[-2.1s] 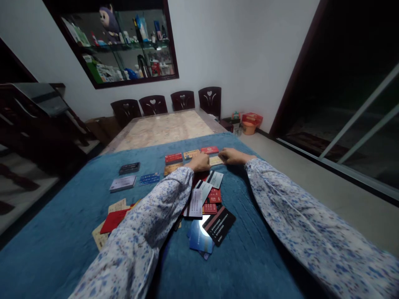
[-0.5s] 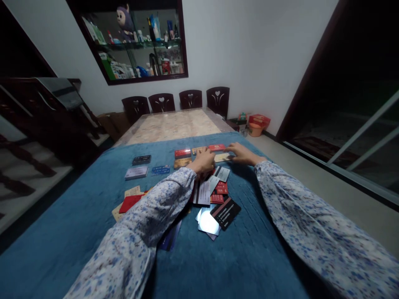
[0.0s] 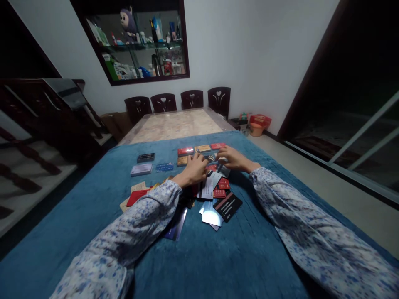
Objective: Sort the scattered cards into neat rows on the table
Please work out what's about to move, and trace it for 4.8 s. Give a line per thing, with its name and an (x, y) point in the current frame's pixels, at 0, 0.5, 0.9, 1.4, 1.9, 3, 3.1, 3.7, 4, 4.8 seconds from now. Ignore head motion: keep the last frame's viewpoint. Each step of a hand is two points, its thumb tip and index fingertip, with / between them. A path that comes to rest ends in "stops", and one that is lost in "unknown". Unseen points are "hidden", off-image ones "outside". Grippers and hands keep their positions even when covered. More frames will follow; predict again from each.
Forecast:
light purple card: (207, 189) (207, 189) (206, 190) (203, 185) (198, 178) (190, 171) (189, 172) (180, 174) (176, 175) (175, 180)
left hand: (208, 170)/(208, 168) (203, 186)/(203, 183) (209, 198)/(206, 192) (203, 194)/(200, 194) (187, 183)/(190, 184) (180, 178)/(184, 179) (180, 177)/(184, 177) (173, 174)/(176, 173) (167, 177)/(170, 175) (165, 184)/(169, 174)
right hand: (219, 162)/(215, 163) (211, 175)/(204, 177) (209, 182)/(200, 183) (208, 184)/(201, 180) (203, 174)/(200, 174) (197, 168)/(197, 169) (194, 168)/(194, 168) (185, 170)/(182, 170) (186, 174)/(182, 175) (184, 174)/(179, 172)

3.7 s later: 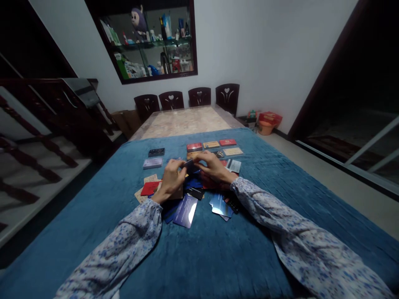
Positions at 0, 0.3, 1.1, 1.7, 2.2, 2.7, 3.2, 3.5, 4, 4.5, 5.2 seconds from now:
light purple card: (190, 167) (186, 169) (185, 173) (185, 172) (185, 171) (182, 173) (175, 173) (165, 172) (153, 167) (151, 163) (150, 163)
left hand: (183, 167)/(186, 166) (177, 170)/(180, 168) (175, 176)/(179, 167) (176, 179)/(179, 167) (178, 180)/(180, 167) (176, 182)/(178, 170) (168, 182)/(171, 171) (159, 180)/(164, 169) (148, 174)/(153, 165) (146, 170)/(151, 162) (148, 170)/(152, 166)
right hand: (194, 163)/(191, 164) (195, 167)/(192, 168) (193, 167)/(188, 166) (193, 177)/(187, 165) (194, 177)/(189, 163) (193, 179)/(189, 168) (185, 179)/(183, 170) (177, 178)/(175, 169) (165, 173)/(165, 166) (161, 169)/(162, 164) (161, 168)/(162, 164)

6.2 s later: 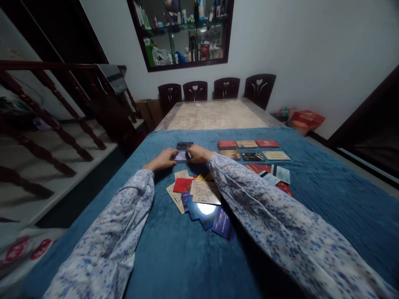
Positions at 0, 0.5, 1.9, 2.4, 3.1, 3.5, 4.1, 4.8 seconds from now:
beige card with printed text: (206, 193) (206, 193) (206, 193) (203, 192) (203, 189) (204, 185) (204, 180) (204, 174)
left hand: (176, 163)/(179, 154) (178, 160)/(182, 155) (196, 186)/(198, 186) (200, 201)/(198, 196) (201, 199)/(199, 196) (200, 192)/(199, 194) (196, 182)/(199, 183) (194, 181)/(196, 184)
right hand: (189, 161)/(188, 158) (194, 157)/(191, 152) (210, 186)/(206, 182) (211, 203)/(209, 190) (214, 197)/(212, 192) (212, 190)/(210, 189) (219, 182)/(211, 182) (213, 172)/(210, 172)

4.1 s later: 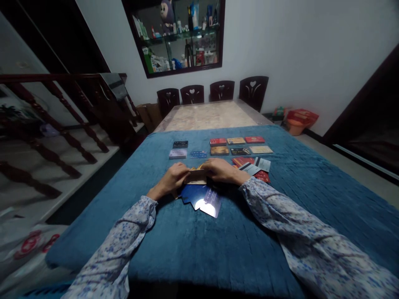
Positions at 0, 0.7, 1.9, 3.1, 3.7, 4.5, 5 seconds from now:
beige card with printed text: (197, 173) (196, 167) (193, 170) (193, 167) (196, 164) (222, 158) (242, 152)
left hand: (189, 174)/(192, 175) (187, 173)/(189, 176) (184, 172)/(190, 166) (186, 173)/(189, 161) (191, 172)/(192, 160) (215, 166)/(216, 158) (234, 158)/(232, 154)
right hand: (209, 174)/(203, 175) (203, 164)/(201, 165) (200, 168)/(196, 165) (202, 171)/(198, 163) (206, 168)/(203, 161) (232, 163)/(227, 158) (249, 156)/(246, 153)

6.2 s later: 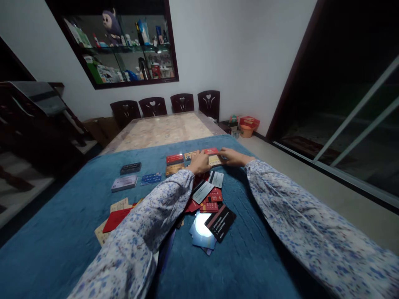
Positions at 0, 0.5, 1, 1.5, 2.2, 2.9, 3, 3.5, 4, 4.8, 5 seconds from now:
gray card with black stripe: (202, 192) (202, 192) (202, 192) (202, 192) (202, 192) (204, 190) (204, 190) (203, 191) (202, 187) (197, 183) (196, 181)
left hand: (210, 167)/(210, 163) (211, 168)/(209, 167) (209, 167)/(210, 167) (209, 166)/(210, 166) (206, 168)/(207, 168) (202, 193)/(199, 187) (203, 197)/(199, 190) (202, 200)/(199, 197) (195, 191)/(195, 198) (186, 189)/(194, 180) (186, 187)/(191, 181)
right hand: (221, 161)/(217, 160) (221, 160)/(221, 163) (223, 162)/(219, 164) (223, 162)/(219, 163) (221, 162)/(216, 160) (213, 183)/(204, 181) (214, 187)/(203, 183) (213, 192)/(203, 191) (206, 183)/(205, 185) (208, 184)/(198, 174) (206, 184)/(199, 172)

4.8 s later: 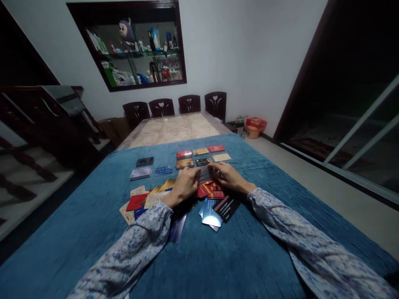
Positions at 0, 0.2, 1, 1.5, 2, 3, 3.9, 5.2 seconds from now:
gray card with black stripe: (205, 174) (205, 173) (204, 170) (201, 169) (202, 174) (203, 173) (203, 174) (163, 175)
left hand: (195, 179)/(202, 172) (195, 178)/(199, 174) (194, 176)/(197, 177) (193, 174)/(199, 169) (193, 176)/(199, 170) (193, 181)/(196, 170) (194, 182)/(196, 171) (151, 185)/(155, 176)
right hand: (214, 176)/(206, 167) (213, 177)/(207, 165) (211, 167)/(209, 168) (202, 168)/(201, 166) (207, 172)/(202, 168) (210, 178)/(204, 167) (208, 181)/(205, 168) (167, 182)/(168, 172)

